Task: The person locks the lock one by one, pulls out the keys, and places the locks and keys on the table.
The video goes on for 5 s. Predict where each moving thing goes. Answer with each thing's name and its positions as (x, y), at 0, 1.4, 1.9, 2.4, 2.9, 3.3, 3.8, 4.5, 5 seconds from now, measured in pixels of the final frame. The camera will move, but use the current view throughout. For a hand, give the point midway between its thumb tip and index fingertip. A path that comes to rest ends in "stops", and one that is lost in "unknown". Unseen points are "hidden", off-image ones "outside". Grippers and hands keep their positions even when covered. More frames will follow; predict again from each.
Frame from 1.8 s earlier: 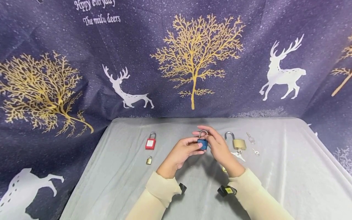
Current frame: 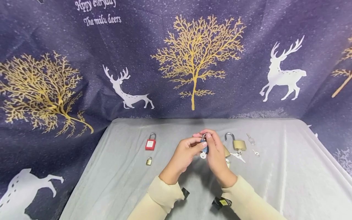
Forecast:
blue padlock: (205, 146) (193, 133) (192, 133) (192, 132) (186, 130) (179, 128) (165, 126) (143, 132) (141, 142)
small silver key: (203, 155) (198, 140) (198, 139) (197, 138) (195, 137) (198, 133) (210, 128) (227, 129) (240, 130)
left hand: (206, 143) (190, 133) (189, 132) (189, 131) (184, 129) (178, 126) (163, 125) (139, 131) (137, 139)
right hand: (203, 134) (197, 139) (197, 138) (197, 138) (194, 137) (199, 135) (211, 130) (228, 131) (241, 132)

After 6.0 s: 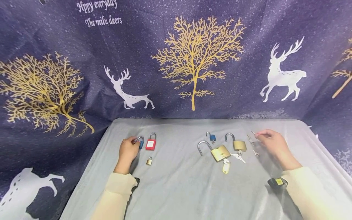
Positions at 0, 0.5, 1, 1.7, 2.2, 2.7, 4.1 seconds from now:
small silver key: (254, 134) (256, 138) (258, 140) hidden hidden hidden (259, 141)
medium brass padlock: (239, 145) (239, 145) (239, 145) (238, 146) (236, 146) (237, 139) (211, 139)
left hand: (136, 139) (147, 136) (157, 135) (167, 136) (176, 137) (182, 136) (193, 131)
right hand: (257, 135) (260, 140) (262, 140) (240, 142) (237, 145) (233, 138) (209, 137)

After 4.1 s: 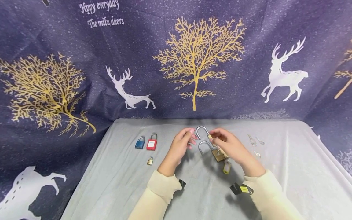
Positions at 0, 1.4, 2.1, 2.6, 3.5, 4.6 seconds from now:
medium brass padlock: (212, 139) (205, 142) (202, 144) (201, 145) (195, 142) (195, 139)
bunch of silver keys: hidden hidden (211, 150) (211, 151) (207, 150) (205, 147)
right hand: (210, 137) (202, 141) (199, 144) (198, 145) (200, 138) (203, 141)

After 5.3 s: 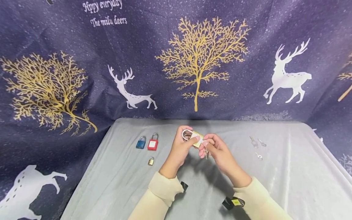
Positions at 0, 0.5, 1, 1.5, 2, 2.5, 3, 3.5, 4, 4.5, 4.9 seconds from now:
medium brass padlock: (196, 139) (194, 138) (190, 135) (177, 133) (162, 136) (147, 144) (138, 152) (138, 159) stops
bunch of silver keys: (206, 147) (207, 146) (207, 139) (214, 138) (233, 139) (251, 139) (257, 143) (265, 148) (266, 150) (266, 152) (269, 156)
left hand: (195, 134) (192, 132) (188, 128) (176, 129) (159, 130) (143, 138) (137, 148) (137, 155) stops
right hand: (203, 142) (202, 142) (205, 140) (212, 136) (231, 136) (250, 138) (259, 140) (263, 141) (266, 145) (264, 149) (265, 150)

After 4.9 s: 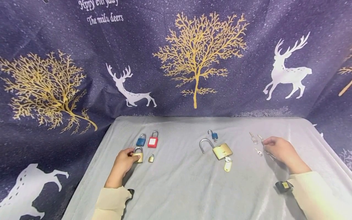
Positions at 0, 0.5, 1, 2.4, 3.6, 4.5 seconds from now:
large brass padlock: (222, 151) (222, 151) (222, 151) (220, 151) (212, 143) (201, 144)
left hand: (136, 155) (134, 152) (135, 147) (172, 133) (192, 131) (186, 133)
right hand: (265, 146) (262, 141) (243, 140) (216, 150) (206, 143) (197, 143)

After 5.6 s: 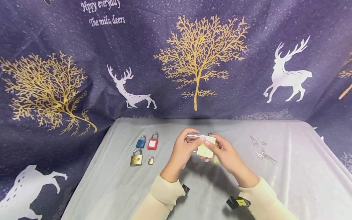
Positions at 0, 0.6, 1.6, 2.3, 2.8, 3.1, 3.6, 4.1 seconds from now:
large brass padlock: (206, 147) (207, 147) (206, 146) (209, 140) (206, 138) (203, 137) (198, 135) (198, 136)
key with yellow tag: (216, 159) (216, 161) (216, 160) (217, 155) (218, 156) (215, 154) (210, 150) (210, 151)
left hand: (201, 136) (203, 140) (202, 139) (198, 132) (195, 129) (192, 127) stops
right hand: (204, 142) (205, 142) (204, 142) (209, 136) (208, 133) (206, 135) (206, 140) (205, 141)

